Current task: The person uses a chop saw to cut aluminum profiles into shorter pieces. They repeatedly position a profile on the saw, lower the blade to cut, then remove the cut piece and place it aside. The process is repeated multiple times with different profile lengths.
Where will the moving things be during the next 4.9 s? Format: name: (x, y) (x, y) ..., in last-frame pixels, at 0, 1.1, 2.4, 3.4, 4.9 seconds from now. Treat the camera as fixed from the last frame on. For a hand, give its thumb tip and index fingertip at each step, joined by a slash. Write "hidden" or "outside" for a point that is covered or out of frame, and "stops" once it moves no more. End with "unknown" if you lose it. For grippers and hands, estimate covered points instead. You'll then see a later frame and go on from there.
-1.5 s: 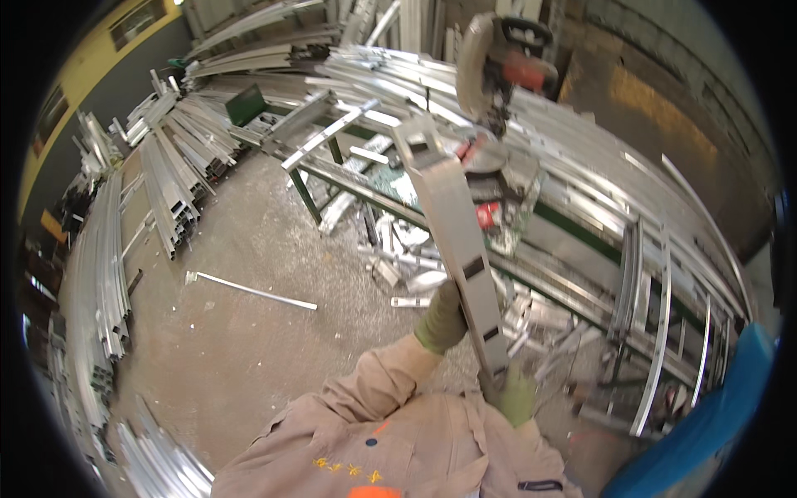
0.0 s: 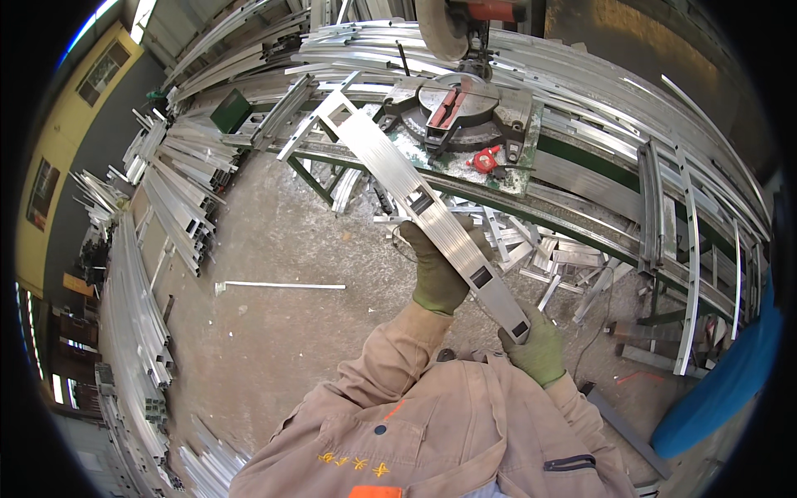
short aluminum profile with square holes: (438, 224) (438, 261) (713, 262) (711, 264) (682, 187)
long aluminum profile with square holes: hidden (563, 430) (590, 226) (566, 205) (557, 85)
long aluminum profile with square holes: (692, 255) (692, 255) (692, 255) (692, 255) (635, 127)
left hand: (397, 228)/(474, 208) (472, 297)/(485, 285) (626, 219)/(622, 212) (589, 191)/(586, 191) (615, 158)/(612, 148)
right hand: (502, 333)/(518, 305) (492, 360)/(504, 335) (692, 312)/(695, 314) (685, 324)/(685, 323) (657, 228)/(662, 233)

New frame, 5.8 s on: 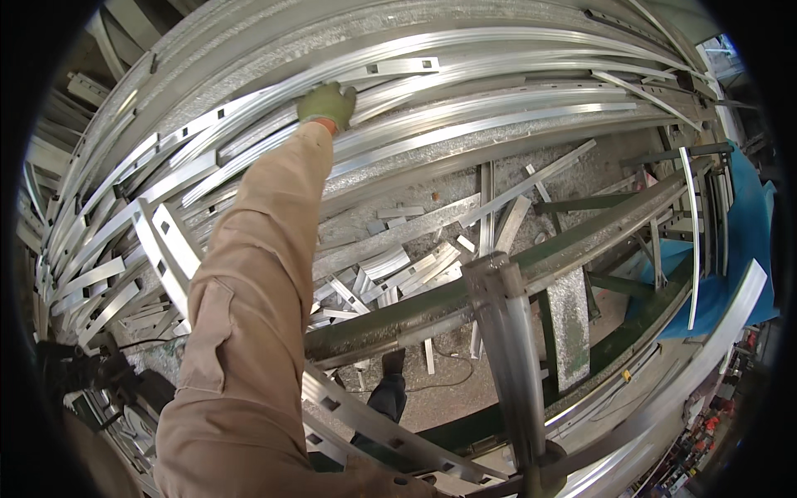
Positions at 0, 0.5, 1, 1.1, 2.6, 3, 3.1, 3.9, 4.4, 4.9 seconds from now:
short aluminum profile with square holes: (673, 392) (705, 392) (696, 399) (696, 400) (651, 441) outside outside outside outside outside
long aluminum profile with square holes: (243, 105) (243, 105) (233, 106) (225, 109) hidden outside (299, 489) (301, 448) (337, 445) (330, 449)
left hand: (352, 89)/(339, 85) (326, 79)/(334, 51) (317, 69)/(311, 55) (314, 54)/(302, 40) unknown
right hand: (526, 463)/(548, 443) (531, 468)/(545, 454) (532, 466)/(544, 456) (532, 466)/(544, 456) (565, 484)/(569, 460) outside outside outside outside outside

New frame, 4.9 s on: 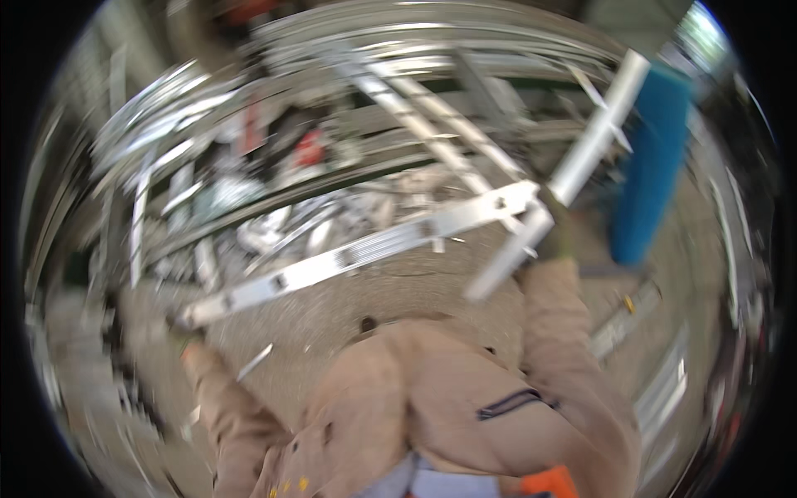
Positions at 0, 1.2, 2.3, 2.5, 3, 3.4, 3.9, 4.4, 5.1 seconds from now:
short aluminum profile with square holes: (570, 177) (215, 266) (176, 246) (178, 222) (214, 147) (233, 134) (204, 156) (206, 158) (187, 158)
long aluminum profile with square holes: (349, 256) (206, 301) (184, 248) (189, 224) (233, 152) (242, 139) (211, 154) (236, 159) (218, 97)
left hand: (162, 301)/(174, 288) (193, 322)/(212, 280) (129, 263)/(145, 246) (131, 245)/(147, 230) (169, 177)/(185, 175) (177, 161)/(197, 170) (144, 192)/(155, 197) (154, 185)/(142, 172) (157, 188)/(158, 171)
right hand: (538, 191)/(529, 191) (327, 307)/(314, 269) (234, 243)/(226, 221) (232, 208)/(227, 191) (263, 129)/(262, 112) (284, 113)/(285, 99) (257, 126)/(251, 110) (233, 135)/(227, 120) (233, 136)/(228, 122)

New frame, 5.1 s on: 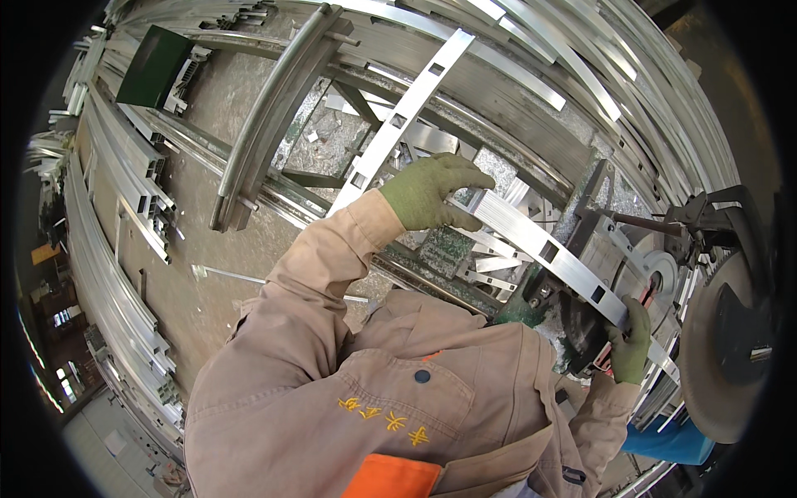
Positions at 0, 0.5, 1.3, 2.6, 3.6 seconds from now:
short aluminum profile with square holes: (558, 259) (557, 258) (557, 267) (597, 347) (620, 489)
long aluminum profile with square holes: (663, 359) (662, 359) (662, 348) (595, 287) (650, 377)
left hand: (469, 231)/(488, 185) (469, 230)/(489, 186) (458, 221)/(475, 184) (437, 184)/(451, 145) (577, 395)/(601, 382)
right hand: (612, 334)/(627, 300) (611, 331)/(625, 299) (607, 331)/(625, 299) (597, 370)/(623, 353) (614, 475)/(627, 462)

